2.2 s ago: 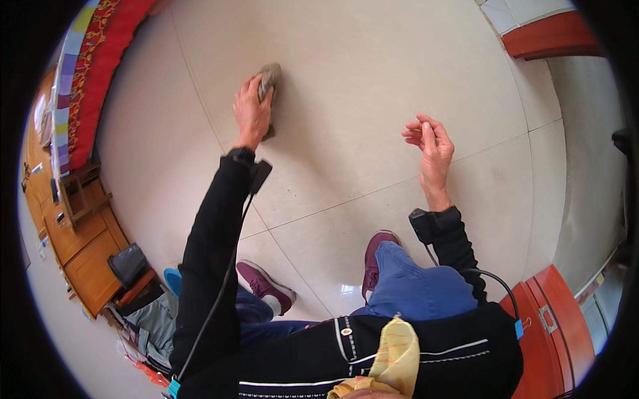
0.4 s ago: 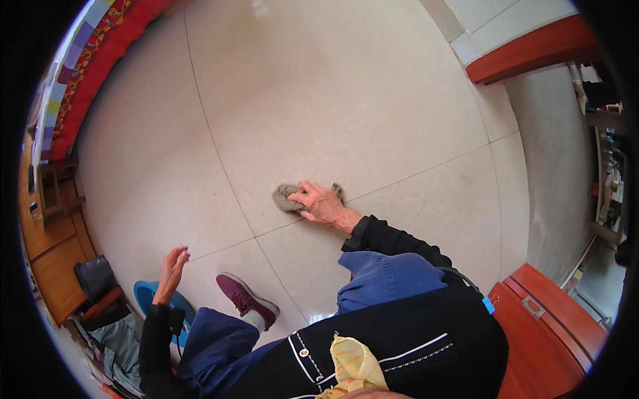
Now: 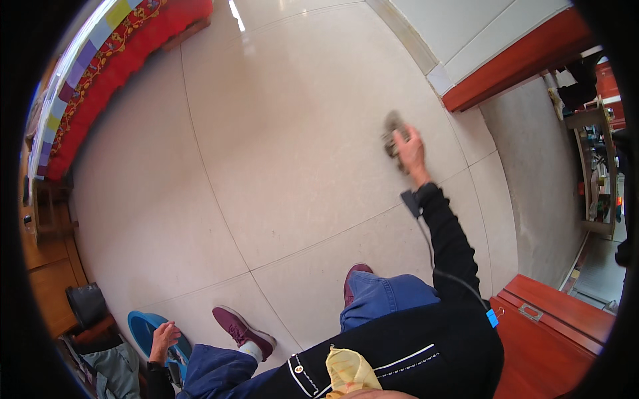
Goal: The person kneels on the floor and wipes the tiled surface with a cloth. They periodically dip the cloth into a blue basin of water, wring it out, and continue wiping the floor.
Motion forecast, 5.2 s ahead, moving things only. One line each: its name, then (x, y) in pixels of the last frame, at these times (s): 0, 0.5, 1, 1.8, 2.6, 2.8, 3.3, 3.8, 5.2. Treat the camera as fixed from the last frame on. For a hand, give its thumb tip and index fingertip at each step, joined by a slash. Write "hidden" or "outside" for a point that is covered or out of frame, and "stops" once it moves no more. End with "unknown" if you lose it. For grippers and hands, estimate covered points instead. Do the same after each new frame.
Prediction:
grey-brown cleaning cloth: (396, 140) (282, 204) (320, 129) (240, 223) (237, 183) (250, 255) (277, 217) (287, 186) (303, 196)
left hand: (171, 324)/(174, 323) (175, 337)/(179, 334) (234, 317)/(235, 316) (262, 318)/(272, 322) (262, 322)/(272, 327) (262, 321)/(271, 326) (259, 319)/(268, 324) stops
right hand: (395, 132)/(404, 125) (289, 215)/(274, 204) (317, 131)/(314, 121) (247, 224)/(233, 212) (242, 196)/(228, 184) (255, 268)/(241, 259) (286, 228)/(269, 212) (289, 190)/(288, 172) (308, 210)/(298, 193)

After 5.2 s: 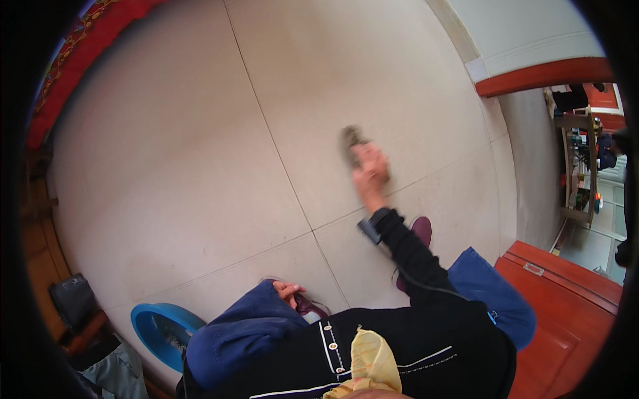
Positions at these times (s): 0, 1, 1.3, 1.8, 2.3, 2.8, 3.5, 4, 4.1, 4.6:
grey-brown cleaning cloth: (359, 152) (272, 226) (310, 155) (262, 193) (296, 189) (315, 181) (303, 200) (303, 208) (304, 210) (315, 203)
left hand: (297, 287)/(304, 292) (300, 282)/(306, 287) (301, 282)/(309, 287) (303, 284)/(310, 288) (302, 284)/(309, 289) (301, 284)/(308, 289) (299, 215)/(288, 201) (281, 197)/(275, 180) (278, 195)/(275, 186) (291, 209)/(295, 213)
right hand: (362, 166)/(355, 148) (278, 234)/(257, 227) (307, 154)/(308, 143) (259, 204)/(243, 195) (299, 202)/(285, 185) (321, 156)/(304, 161) (313, 173)/(291, 181) (312, 180)/(290, 186) (311, 182)/(288, 189) (326, 173)/(300, 179)

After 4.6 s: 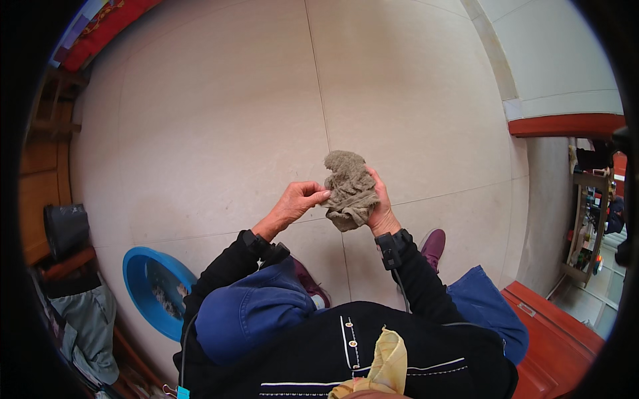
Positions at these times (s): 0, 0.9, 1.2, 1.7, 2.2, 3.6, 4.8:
grey-brown cleaning cloth: (349, 190) (381, 194) (339, 192) (298, 168) (317, 149) (470, 178) (465, 222)
left hand: (326, 189)/(328, 195) (306, 216)/(301, 213) (341, 207)/(334, 179) (308, 181)/(311, 164) (298, 122)/(325, 143) (349, 233)/(338, 227) (347, 230)/(338, 221)
right hand: (366, 165)/(341, 164) (401, 174)/(380, 168) (355, 172)/(338, 173) (512, 243)/(510, 250) (518, 325)/(530, 323) (460, 188)/(466, 181) (461, 230)/(465, 221)

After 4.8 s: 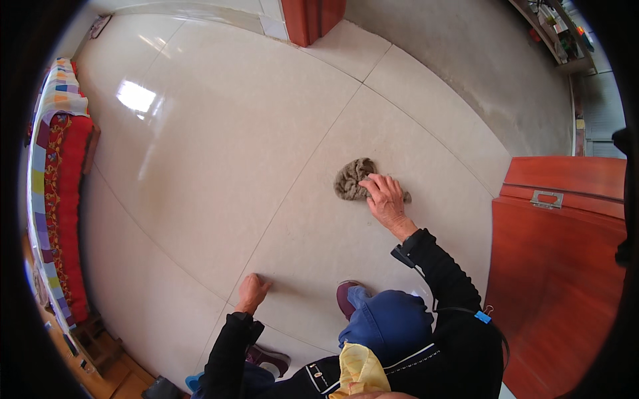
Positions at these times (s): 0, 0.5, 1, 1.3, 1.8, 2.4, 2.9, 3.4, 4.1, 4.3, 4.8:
grey-brown cleaning cloth: (363, 182) (360, 206) (349, 188) (353, 169) (316, 221) (351, 175) (376, 135) (380, 174) (350, 126) (356, 158) (326, 135)
left hand: (270, 285)/(259, 285) (268, 283)/(257, 283) (295, 258)/(295, 253) (351, 113)/(348, 75) (261, 267)/(253, 261) (264, 265)/(253, 261) (263, 267)/(251, 262) (264, 266)/(252, 259) (265, 266)/(253, 257) (265, 270)/(253, 259) (269, 224)/(263, 217)
right hand: (368, 193)/(361, 182) (369, 212)/(364, 202) (348, 197)/(346, 183) (358, 177)/(356, 157) (320, 224)/(302, 218) (356, 177)/(352, 161) (381, 151)/(376, 137) (381, 174)/(375, 160) (352, 138)/(346, 127) (360, 164)/(354, 150) (329, 144)/(320, 127)

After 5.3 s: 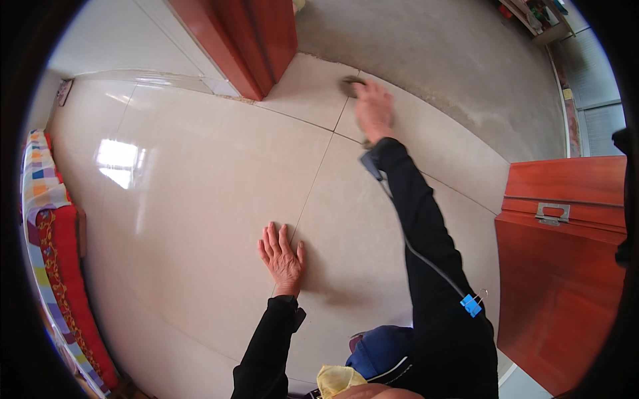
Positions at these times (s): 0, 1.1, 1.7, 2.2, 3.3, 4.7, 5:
grey-brown cleaning cloth: (359, 95) (348, 192) (300, 330) (310, 306) (352, 200) (293, 338) (317, 290)
left hand: (299, 243)/(282, 226) (266, 258)/(255, 244) (252, 356)/(245, 350) (268, 362)/(262, 356) (276, 365)/(271, 359) (268, 393)/(259, 385) (306, 354)/(283, 337)
right hand: (361, 97)/(357, 89) (346, 207)/(332, 197) (311, 329)/(293, 332) (319, 309)/(303, 309) (349, 195)/(347, 176) (297, 343)/(288, 348) (310, 296)/(299, 290)

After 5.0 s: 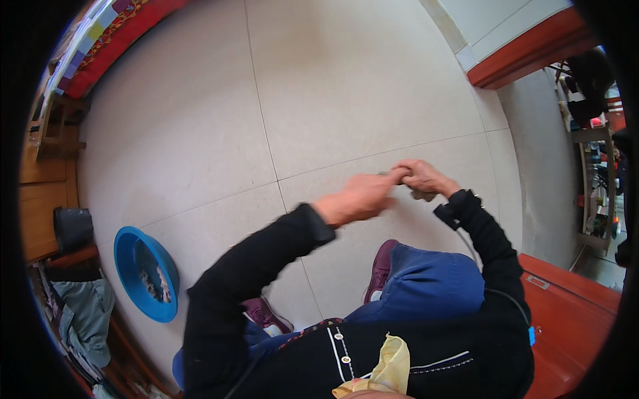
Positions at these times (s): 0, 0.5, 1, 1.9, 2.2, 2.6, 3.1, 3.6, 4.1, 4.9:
grey-brown cleaning cloth: (412, 183) (387, 154) (295, 177) (370, 179) (286, 210) (323, 168) (334, 162) (312, 151) (251, 200) (284, 170)
left hand: (391, 202)/(406, 168) (226, 237)/(231, 217) (290, 244)/(300, 227) (230, 219)/(230, 215) (228, 222)/(224, 219) (229, 231)/(220, 223) (231, 229)/(222, 221) (232, 232)/(222, 224) stops
right hand: (406, 181)/(395, 173) (387, 147)/(383, 138) (301, 188)/(291, 178) (365, 181)/(368, 168) (294, 212)/(286, 203) (321, 182)/(316, 162) (328, 165)/(334, 145) (319, 158)/(320, 136) (254, 211)/(243, 202) (294, 176)/(288, 160)

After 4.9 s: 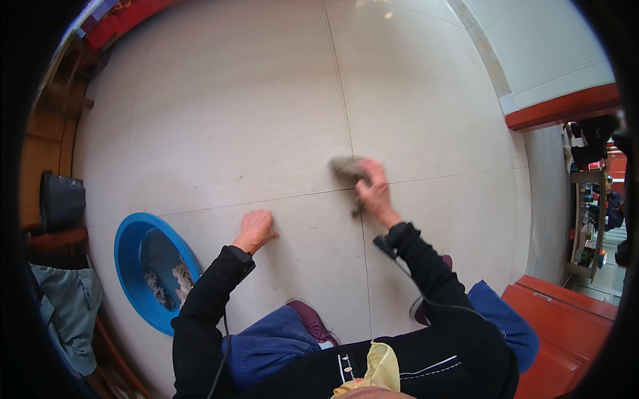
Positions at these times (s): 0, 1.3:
grey-brown cleaning cloth: (352, 176) (358, 204)
left hand: (275, 236)/(265, 224) (342, 209)/(337, 206)
right hand: (362, 184)/(359, 167) (374, 194)/(357, 187)

